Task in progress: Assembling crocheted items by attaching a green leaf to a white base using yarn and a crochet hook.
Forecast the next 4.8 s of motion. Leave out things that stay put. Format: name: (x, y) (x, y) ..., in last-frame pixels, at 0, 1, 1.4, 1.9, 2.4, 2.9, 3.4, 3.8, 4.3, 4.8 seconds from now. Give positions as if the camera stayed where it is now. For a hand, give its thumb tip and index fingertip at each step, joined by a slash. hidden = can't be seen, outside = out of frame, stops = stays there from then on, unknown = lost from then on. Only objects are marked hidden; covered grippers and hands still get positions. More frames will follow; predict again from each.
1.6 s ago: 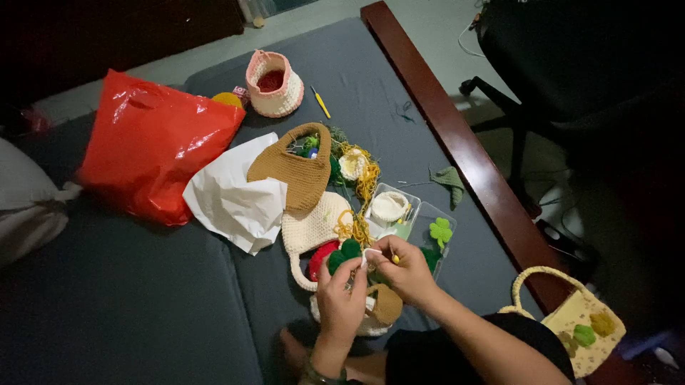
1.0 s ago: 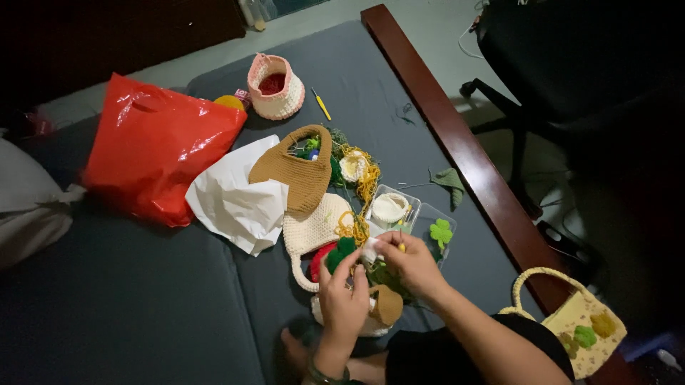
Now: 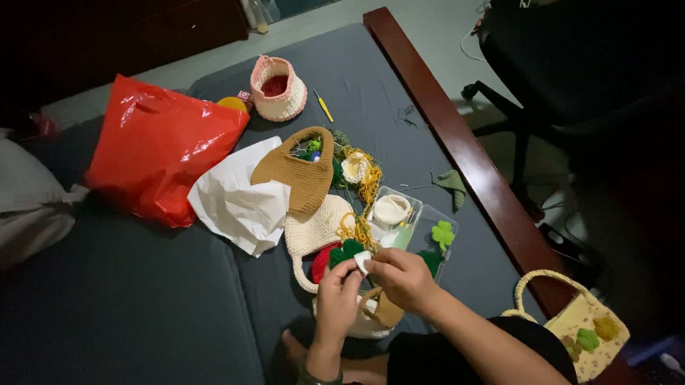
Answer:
dark green crocheted clover leaf: (346, 255) (348, 256) (344, 256) (352, 262) (353, 263) (356, 263) (361, 264) (360, 268) (352, 267) (366, 273)
yellow-handled crochet hook: (401, 252) (415, 245) (412, 245) (402, 260) (401, 254) (398, 256) (396, 255) (397, 256) (402, 254) (398, 259)
small white tissue wad: (363, 261) (385, 244) (384, 246) (373, 265) (371, 261) (370, 262) (373, 267) (375, 267) (369, 263) hidden
left hand: (358, 276)/(364, 262) (343, 261)/(363, 255) (352, 271)/(337, 235) (349, 270)/(349, 241) (355, 274)/(345, 239) (354, 276)/(346, 239) (355, 273)/(355, 234) (355, 274)/(361, 248) (347, 267)/(353, 246) (360, 280)/(364, 250)
right hand: (371, 270)/(369, 264) (391, 244)/(387, 234) (387, 248)/(383, 243) (380, 267)/(370, 265) (376, 261)/(371, 258) (377, 264)/(367, 261) (376, 266)/(373, 261) (377, 265)/(371, 266) (377, 262)/(371, 258) (382, 268)/(381, 235)

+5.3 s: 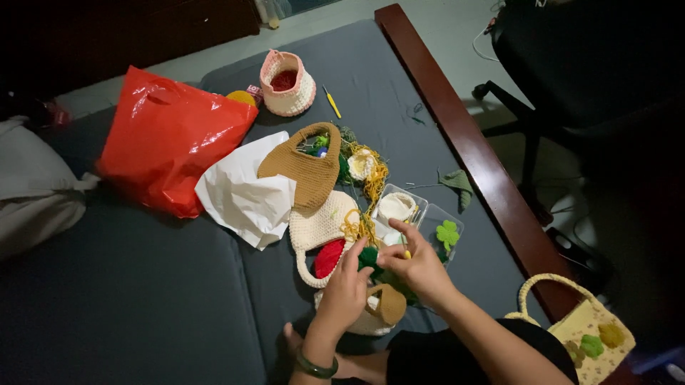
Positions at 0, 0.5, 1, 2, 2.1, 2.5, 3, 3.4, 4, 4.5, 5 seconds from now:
dark green crocheted clover leaf: (368, 260) (367, 257) (367, 261) (375, 270) (372, 271) (371, 269) (365, 275) (366, 276) (357, 274) (362, 269) (370, 272)
yellow-handled crochet hook: (407, 253) (408, 251) (406, 256) (411, 249) (408, 252) (398, 259) (405, 255) (397, 260) (398, 257) (390, 263) (385, 266)
left hand: (367, 274)/(364, 240) (371, 270)/(362, 240) (368, 279)/(365, 248) (364, 267)/(365, 262) (359, 265)/(361, 259) (364, 271)/(357, 242) (361, 269)/(361, 243) (365, 274)/(363, 254) (355, 267)/(350, 258) (356, 263)/(353, 259) (360, 262)/(364, 254)
right hand: (382, 261)/(389, 222) (382, 258)/(394, 214) (379, 267)/(394, 213) (388, 252)/(379, 232) (385, 252)/(374, 250) (379, 271)/(378, 267) (384, 262)/(380, 258) (380, 270)/(376, 265) (387, 270)/(367, 246) (370, 272)/(384, 273) (368, 269)/(378, 277)

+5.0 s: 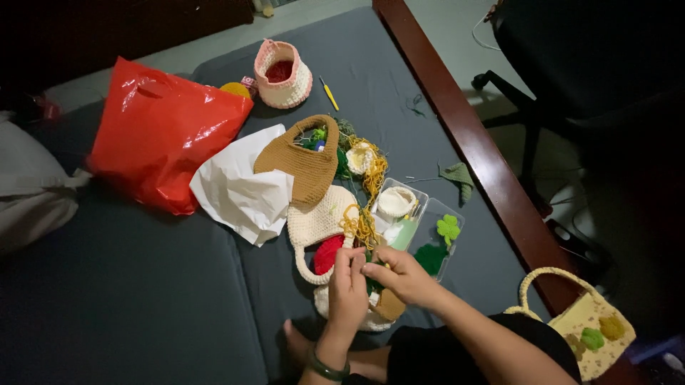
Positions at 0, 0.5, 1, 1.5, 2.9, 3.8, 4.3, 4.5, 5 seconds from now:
dark green crocheted clover leaf: (371, 272) (376, 257) (371, 246) (366, 245) (376, 298) hidden hidden hidden hidden
yellow-handled crochet hook: (386, 265) (395, 259) (403, 253) (401, 252) hidden hidden (424, 217) (424, 251) (421, 257)
thin white tissue piece: hidden hidden hidden hidden hidden hidden (390, 221) (392, 256) (393, 265)
left hand: (361, 261)/(364, 253) (369, 269)/(356, 245) (359, 267)/(351, 251) (329, 253)/(341, 243) (369, 302)/(371, 288) (386, 302)/(378, 291) (382, 266)/(378, 256) (389, 270)/(387, 256) (388, 269)/(385, 262)
right hand: (369, 268)/(380, 276) (393, 238)/(385, 253) (383, 259)/(380, 254) (382, 251)/(384, 256) (398, 225)/(397, 222) (380, 219)/(383, 216) (406, 225)/(405, 229) (399, 260)/(398, 261) (400, 266)/(393, 273)

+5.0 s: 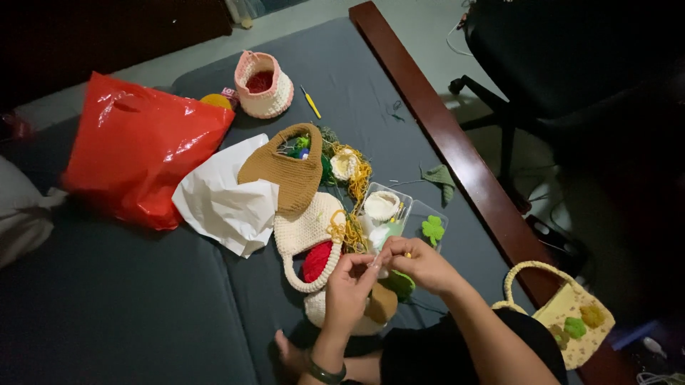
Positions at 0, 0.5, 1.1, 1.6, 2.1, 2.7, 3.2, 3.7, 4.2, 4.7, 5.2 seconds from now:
dark green crocheted clover leaf: hidden (368, 287) (368, 287) (368, 287) (368, 287) (368, 287) (368, 287) (368, 287) (364, 286) (365, 271) (351, 250)
yellow-handled crochet hook: (408, 255) (399, 268) (404, 265) (405, 264) (412, 254) (425, 252) (415, 255) (421, 251) (427, 248) (442, 236) (427, 239)
thin white tissue piece: (381, 264) (373, 257) (371, 260) (375, 254) (375, 262) (389, 250) (384, 255) (364, 249) (395, 234) (416, 221) (394, 238)
left hand: (376, 268)/(374, 262) (371, 268)/(369, 265) (362, 266)/(371, 265) (370, 279)/(371, 265) (357, 263)/(363, 258) (386, 266)/(374, 231) (375, 263)/(382, 259) (360, 254)/(366, 249) (352, 292)/(361, 271) (359, 279)/(361, 268) (348, 265)/(337, 232)
right hand: (388, 265)/(382, 272) (382, 275)/(377, 270) (380, 270)/(380, 272) (377, 268)/(381, 274) (391, 266)/(393, 268) (407, 262)/(400, 262) (384, 259)/(381, 256) (366, 265)/(366, 245) (397, 235)/(397, 234) (411, 224)/(408, 221) (394, 242)/(398, 241)

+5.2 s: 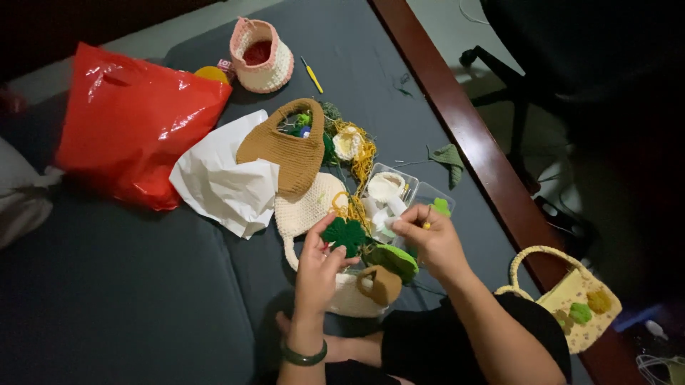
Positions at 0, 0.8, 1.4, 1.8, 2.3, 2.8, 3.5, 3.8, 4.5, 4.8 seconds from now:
dark green crocheted clover leaf: (345, 236) (351, 233) (369, 238) (361, 241) (337, 233) (342, 233) (342, 230) (341, 237) (337, 245) (330, 247)
yellow-handled crochet hook: (427, 225) (402, 240) (392, 242) (391, 243) (363, 252) (365, 250) (366, 248) hidden hidden hidden
thin white tissue piece: (392, 222) (366, 240) (366, 247) (362, 248) (343, 239) (348, 238) (350, 240) (370, 232) (352, 253) (345, 261)
left hand: (344, 249)/(333, 216) (354, 253)/(337, 217) (370, 260)/(360, 223) (355, 250)/(354, 234) (336, 239)/(331, 223) (344, 242)/(336, 231) (330, 235)/(335, 217) (325, 234)/(332, 216) (325, 245)/(324, 235) (323, 250)/(319, 243)
right hand: (392, 226)/(397, 225) (374, 241)/(371, 237) (370, 252)/(367, 234) (363, 255)/(366, 241) (365, 258)/(360, 243) (366, 252)/(358, 236) (368, 250)/(358, 237) (386, 242)/(377, 232) (368, 258)/(362, 252) (363, 265)/(355, 260)

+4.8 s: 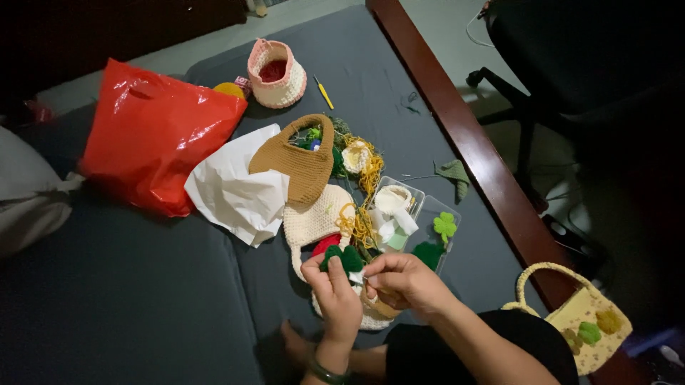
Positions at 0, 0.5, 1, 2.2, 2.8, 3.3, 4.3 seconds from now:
dark green crocheted clover leaf: (342, 261) (351, 256) (358, 259) (347, 254) (348, 257) (357, 260) (360, 278)
thin white tissue piece: (356, 276) (362, 269) hidden (361, 261) (363, 257) (373, 263) (373, 272)
left hand: (335, 264)/(331, 257) (349, 262)/(335, 252) (361, 259)/(357, 258) (351, 253)/(345, 243) (341, 254)/(341, 242) (358, 269)/(358, 240) (353, 272)/(356, 259)
right hand: (374, 280)/(367, 275) (378, 280)/(367, 275) (383, 280)/(378, 275) (379, 275)/(369, 264) (379, 271)/(364, 260) (378, 274)/(375, 263) (382, 279)/(380, 276)

